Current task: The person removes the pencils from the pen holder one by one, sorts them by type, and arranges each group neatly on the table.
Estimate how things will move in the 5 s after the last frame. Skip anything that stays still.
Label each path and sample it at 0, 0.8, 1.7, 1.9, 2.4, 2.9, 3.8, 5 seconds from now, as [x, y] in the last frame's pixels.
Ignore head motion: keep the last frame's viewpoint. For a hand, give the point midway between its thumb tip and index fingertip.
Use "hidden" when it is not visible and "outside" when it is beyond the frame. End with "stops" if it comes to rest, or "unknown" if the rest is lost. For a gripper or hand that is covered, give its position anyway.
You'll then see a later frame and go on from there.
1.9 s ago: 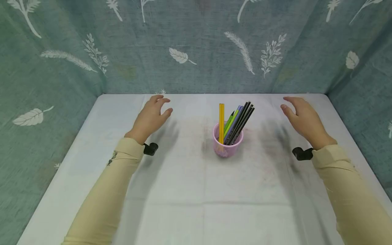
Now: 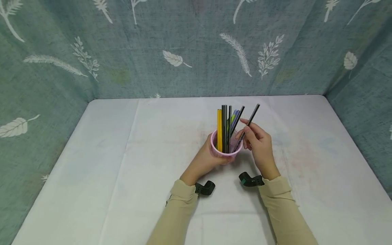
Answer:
black striped pencil: [246, 127] [262, 127] [254, 135] [251, 135] [246, 137] stops
right hand: [235, 123] [258, 117] [247, 128] [245, 129] [238, 133] [237, 135] [234, 131] [222, 139]

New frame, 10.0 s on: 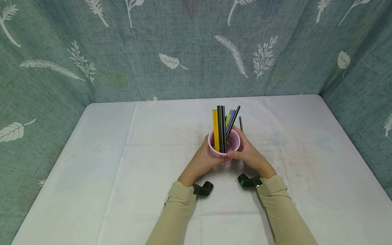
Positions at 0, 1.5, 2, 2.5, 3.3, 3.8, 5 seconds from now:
yellow pencil with blue eraser: [215, 131] [215, 132] [215, 132] [213, 134] [205, 131] [174, 123] [172, 130]
left hand: [216, 144] [214, 139] [212, 134] [208, 131] [198, 127] [166, 116] [165, 128]

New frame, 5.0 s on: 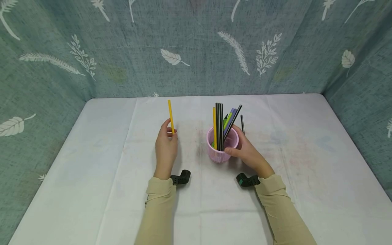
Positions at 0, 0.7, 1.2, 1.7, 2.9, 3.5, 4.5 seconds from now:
yellow pencil with blue eraser: [173, 127] [181, 133] [182, 133] stops
left hand: [166, 125] [175, 136] [177, 134] [181, 131] [192, 135] [193, 136] [201, 132]

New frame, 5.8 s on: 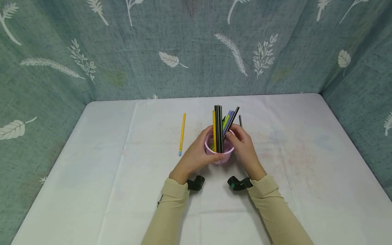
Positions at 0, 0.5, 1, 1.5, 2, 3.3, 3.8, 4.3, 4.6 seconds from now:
black striped pencil: [229, 127] [229, 130] [234, 132] [234, 132] [234, 132] [244, 129] [255, 126] [264, 124] [267, 123]
right hand: [218, 129] [219, 131] [217, 131] [218, 132] [218, 132] [232, 127] [244, 124] [253, 122] [256, 122]

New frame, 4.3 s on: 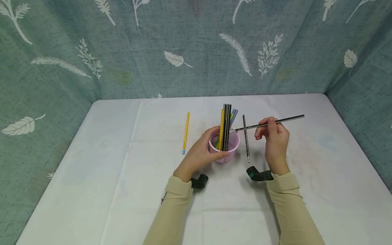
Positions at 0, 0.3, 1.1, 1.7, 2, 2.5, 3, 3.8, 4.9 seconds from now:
black striped pencil: [268, 123] [271, 123] [278, 123] [274, 125] [267, 126] [272, 127] [275, 123] [265, 135] [251, 139]
right hand: [256, 122] [260, 121] [269, 120] [265, 121] [256, 124] [262, 123] [260, 122] [255, 131] [242, 137]

